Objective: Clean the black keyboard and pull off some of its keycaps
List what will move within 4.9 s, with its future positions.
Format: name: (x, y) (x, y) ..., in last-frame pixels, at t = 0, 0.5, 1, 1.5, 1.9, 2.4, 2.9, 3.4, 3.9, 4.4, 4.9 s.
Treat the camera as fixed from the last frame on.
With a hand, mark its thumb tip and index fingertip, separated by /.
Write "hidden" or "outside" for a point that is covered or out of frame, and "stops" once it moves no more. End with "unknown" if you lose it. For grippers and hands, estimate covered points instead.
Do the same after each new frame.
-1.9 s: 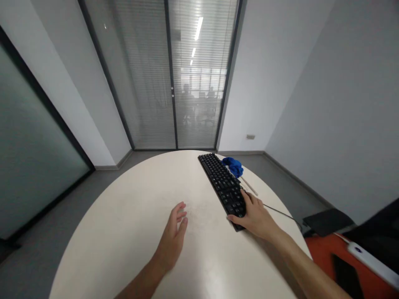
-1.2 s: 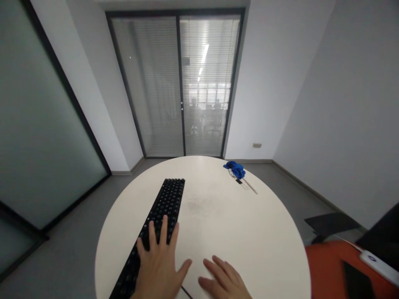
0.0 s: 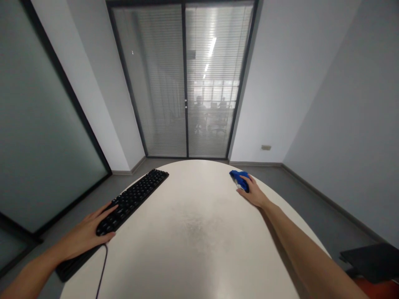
black keyboard: (126, 209) (125, 208) (127, 207) (119, 209) (119, 209) (119, 209) (119, 209) (119, 209) (120, 207) (117, 206) (113, 204)
blue cloth: (241, 179) (184, 186) (162, 182) (160, 187) stops
black wire keycap puller: (215, 207) (178, 213) (145, 219) (145, 210) stops
left hand: (112, 228)/(117, 206) (118, 226)/(118, 203) (124, 224)/(121, 201) (152, 208)/(149, 192) (194, 223)/(193, 209) (193, 223)/(193, 209) (193, 223)/(193, 209) (189, 214)/(188, 201) (143, 192)/(140, 185) unknown
right hand: (238, 189)/(241, 177) (182, 199)/(182, 186) (144, 200)/(154, 182) (206, 194)/(205, 195) (215, 216)/(216, 204) (215, 220)/(217, 205) stops

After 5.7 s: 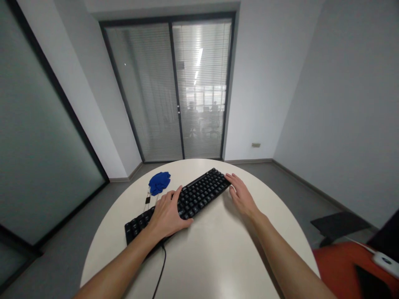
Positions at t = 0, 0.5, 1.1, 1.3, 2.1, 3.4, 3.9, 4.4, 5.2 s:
black keyboard: (181, 205) (193, 209) (195, 212) (196, 213) (210, 202) (216, 210) (214, 215) stops
left hand: (189, 219)/(181, 187) (202, 225)/(192, 191) (206, 222)/(196, 192) (207, 223)/(196, 194) (175, 214)/(179, 207) (187, 211)/(178, 193) (188, 211)/(181, 196) (187, 207)/(180, 191) (192, 211)/(187, 194)
right hand: (231, 187)/(224, 176) (237, 198)/(228, 184) (238, 196)/(228, 185) (239, 198)/(228, 187) (248, 201)/(241, 196) (256, 210)/(255, 211) (254, 215)/(252, 218) (251, 209)/(250, 214) (256, 202)/(254, 207)

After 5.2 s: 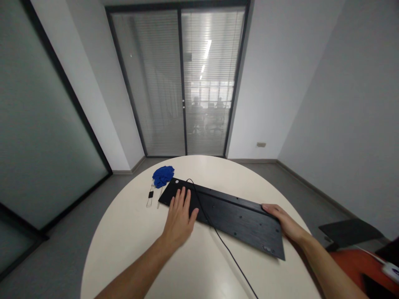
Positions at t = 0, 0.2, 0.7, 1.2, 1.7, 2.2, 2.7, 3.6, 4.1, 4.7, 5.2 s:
left hand: (196, 209)/(191, 191) (207, 210)/(204, 190) (231, 225)/(228, 202) (241, 233)/(237, 206) (242, 237)/(238, 210) (244, 238)/(240, 209) (229, 217)/(227, 198) (212, 213)/(211, 196) (221, 219)/(224, 202) (195, 207)/(196, 190) (206, 226)/(208, 200)
right hand: (263, 204)/(260, 209) (262, 205)/(259, 208) (254, 205)/(248, 208) (254, 204)/(248, 207) (249, 204)/(248, 207) (247, 202)/(243, 206) (247, 205)/(242, 204) (248, 204)/(241, 203) (239, 212)/(231, 199) (229, 239)/(219, 211) (242, 206)/(243, 203)

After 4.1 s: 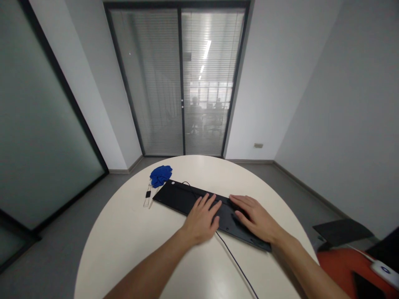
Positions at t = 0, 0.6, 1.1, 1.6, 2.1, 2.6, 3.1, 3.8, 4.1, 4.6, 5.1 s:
black keyboard: (210, 212) (211, 212) (212, 213) (214, 212) (216, 210) (217, 208) (224, 215) (207, 205) (207, 205) hidden hidden
small black keycap: hidden hidden hidden hidden hidden hidden hidden hidden (260, 217) (236, 213) (211, 210)
left hand: (218, 219)/(221, 202) (193, 207)/(194, 190) (203, 227)/(206, 200) (212, 227)/(218, 215) (213, 223)/(221, 215) (227, 239)/(230, 215) (241, 269)/(239, 218) (241, 267)/(222, 212) (238, 265)/(226, 216) unknown
right hand: (236, 213)/(229, 199) (227, 239)/(217, 211) (240, 206)/(240, 203) (241, 205)/(242, 206) (243, 201)/(245, 201) (243, 200)/(249, 202) (246, 216)/(252, 216) (225, 210)/(219, 218) (248, 199)/(247, 202) (250, 217)/(250, 217) (210, 214)/(209, 209)

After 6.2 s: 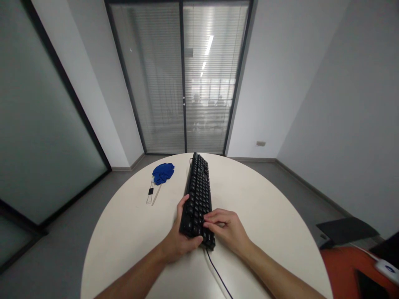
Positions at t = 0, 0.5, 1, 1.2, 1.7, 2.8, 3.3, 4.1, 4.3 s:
black keyboard: (198, 198) (197, 198) (200, 193) (200, 195) (202, 197) (206, 198) (206, 198) (205, 196) (203, 194)
left hand: (202, 238)/(187, 196) (198, 227)/(185, 193) (200, 224)/(188, 194) (195, 217)/(189, 196) (183, 221)/(194, 202) (181, 215)/(192, 205) (183, 214)/(190, 202) (197, 238)/(192, 197) (192, 232)/(188, 193)
right hand: (205, 224)/(204, 225) (207, 222)/(205, 222) (207, 220)/(203, 221) (205, 220)/(202, 221) (203, 221)/(198, 220) (199, 219)/(192, 219) (198, 222)/(197, 224) (212, 205)/(212, 186) (210, 224)/(214, 191)

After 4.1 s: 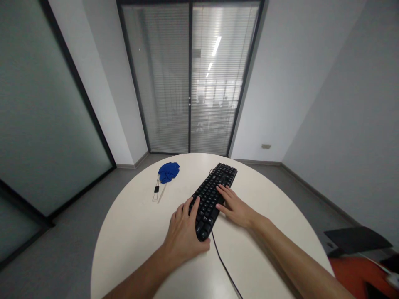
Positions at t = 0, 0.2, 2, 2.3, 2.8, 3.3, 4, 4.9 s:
black keyboard: (211, 197) (209, 195) (207, 210) (206, 209) (206, 209) (215, 219) (218, 223) (210, 212)
left hand: (203, 238)/(198, 197) (197, 232)/(194, 193) (176, 244)/(189, 200) (223, 237)/(222, 191) (224, 229)/(223, 187) (227, 245)/(233, 199) (223, 252)/(239, 205) (222, 235)/(230, 196)
right hand: (217, 206)/(217, 187) (216, 225)/(219, 192) unknown

